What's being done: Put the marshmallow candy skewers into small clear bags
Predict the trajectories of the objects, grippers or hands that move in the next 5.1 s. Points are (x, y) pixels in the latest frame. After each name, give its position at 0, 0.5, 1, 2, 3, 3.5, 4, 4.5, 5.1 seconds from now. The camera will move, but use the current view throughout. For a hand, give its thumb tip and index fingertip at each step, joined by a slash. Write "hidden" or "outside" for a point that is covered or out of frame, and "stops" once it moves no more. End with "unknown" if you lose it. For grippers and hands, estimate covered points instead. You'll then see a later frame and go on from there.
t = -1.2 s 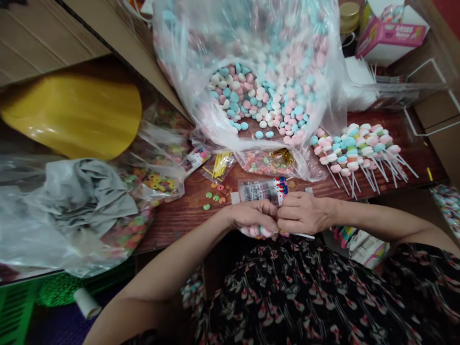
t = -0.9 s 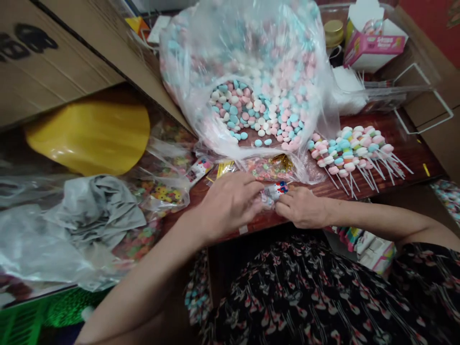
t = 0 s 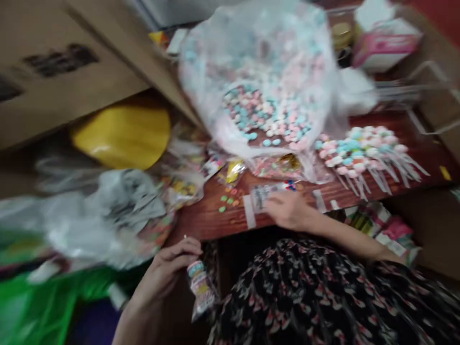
pink and white marshmallow skewer: hidden hidden hidden (323, 184) (305, 192) (312, 190) (310, 187) (300, 188) (296, 179)
left hand: (195, 257)/(197, 256) (236, 247)/(239, 250) (277, 199)/(282, 198) (273, 200)/(276, 199) (271, 200)/(268, 201) (272, 196)/(270, 195) (272, 196)/(273, 193) (271, 198)/(272, 193) (273, 200)/(275, 195)
right hand: (271, 211)/(268, 212) (356, 175)/(353, 174) (346, 174)/(344, 174) (347, 192)/(342, 193) (329, 195)/(325, 196) (335, 196)/(333, 199) (332, 193)/(329, 195) (326, 186)/(324, 190) (315, 166)/(318, 174)

